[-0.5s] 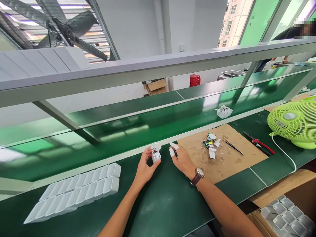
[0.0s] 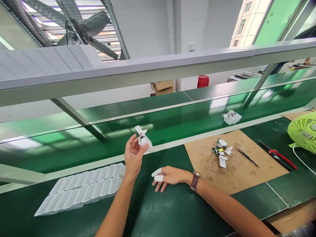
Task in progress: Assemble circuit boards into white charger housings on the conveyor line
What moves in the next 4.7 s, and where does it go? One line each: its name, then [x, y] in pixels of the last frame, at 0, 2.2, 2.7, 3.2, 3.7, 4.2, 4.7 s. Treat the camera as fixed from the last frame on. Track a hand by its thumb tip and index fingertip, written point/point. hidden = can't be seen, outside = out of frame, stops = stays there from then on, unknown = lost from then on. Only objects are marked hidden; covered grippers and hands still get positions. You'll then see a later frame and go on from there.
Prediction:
white charger housing with wired cap: [145, 143] [171, 154] stops
white charger housing: [117, 186] [117, 186] [117, 186] [117, 186] [117, 186] [115, 187] [149, 170]
circuit board with white cap: [219, 152] [219, 152] [219, 152] [223, 154] [187, 176] [172, 178] [165, 176]
right hand: [153, 180]/[151, 178] [225, 167]/[228, 159] [228, 166]/[230, 158] [226, 155]/[223, 154] [193, 186]/[189, 180] [181, 182]/[171, 172] [170, 183]/[163, 170]

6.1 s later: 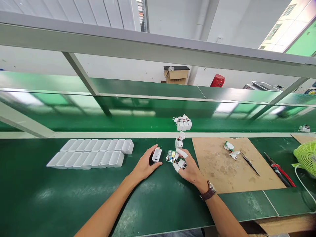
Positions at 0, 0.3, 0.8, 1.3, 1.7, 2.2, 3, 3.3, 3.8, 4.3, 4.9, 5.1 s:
white charger housing: [157, 155] [159, 158] [161, 158] [162, 159] [161, 159] [163, 160] [160, 160] [158, 159] [161, 158] stops
circuit board with white cap: [172, 157] [168, 159] [169, 160] [168, 160] [168, 160] [170, 161] [160, 157] stops
left hand: [160, 162]/[157, 146] [161, 162]/[160, 147] [159, 162]/[161, 148] [161, 163]/[163, 149] [161, 163]/[163, 149] [163, 164]/[165, 151] [160, 160]/[154, 143] [159, 160]/[148, 142] [162, 163]/[149, 142] stops
right hand: [177, 164]/[176, 150] [173, 167]/[172, 154] [172, 169]/[172, 154] [172, 169]/[172, 154] [171, 168]/[172, 153] [170, 168]/[170, 154] [166, 165]/[161, 157] stops

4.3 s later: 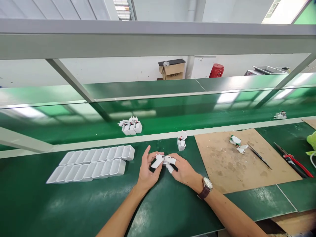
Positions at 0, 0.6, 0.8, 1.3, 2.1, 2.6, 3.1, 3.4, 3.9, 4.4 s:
white charger housing: [164, 162] [162, 161] [163, 161] [163, 162] [166, 164] [166, 164] [166, 165] [162, 161] [160, 156] [171, 143]
circuit board with white cap: [164, 160] [162, 159] [163, 159] [163, 161] hidden hidden hidden hidden [161, 155] [171, 142]
left hand: [160, 161]/[150, 146] [160, 163]/[151, 147] [162, 166]/[151, 147] [161, 163]/[152, 147] [168, 168]/[155, 152] [168, 168]/[155, 153] [167, 168]/[156, 154] [166, 165]/[154, 150] [163, 161]/[152, 146] [173, 147]/[164, 135]
right hand: [170, 165]/[164, 159] [168, 167]/[162, 161] [170, 166]/[162, 161] [168, 166]/[163, 159] [168, 161]/[163, 163] [168, 161]/[162, 163] [168, 161]/[162, 162] [171, 158]/[165, 157] [171, 166]/[165, 162] [159, 184]/[157, 177]

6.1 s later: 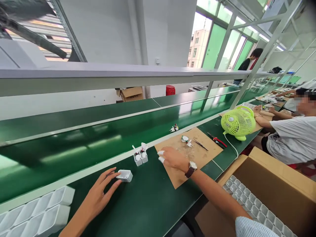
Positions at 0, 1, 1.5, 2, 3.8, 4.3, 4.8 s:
white charger housing: [125, 176] [128, 178] [127, 176] [126, 178] [116, 178] [117, 178] [122, 177]
circuit board with white cap: [185, 140] [185, 140] [185, 140] [185, 140] hidden hidden [134, 173]
circuit board with white plug cap: [174, 128] [167, 131] hidden hidden hidden hidden [158, 151]
left hand: [119, 182]/[121, 174] [127, 185]/[127, 179] [130, 186]/[129, 174] [131, 185]/[127, 176] [123, 187]/[113, 165] [124, 187]/[112, 164] [128, 184]/[114, 168]
right hand: [162, 160]/[161, 157] [168, 137]/[169, 137] unknown

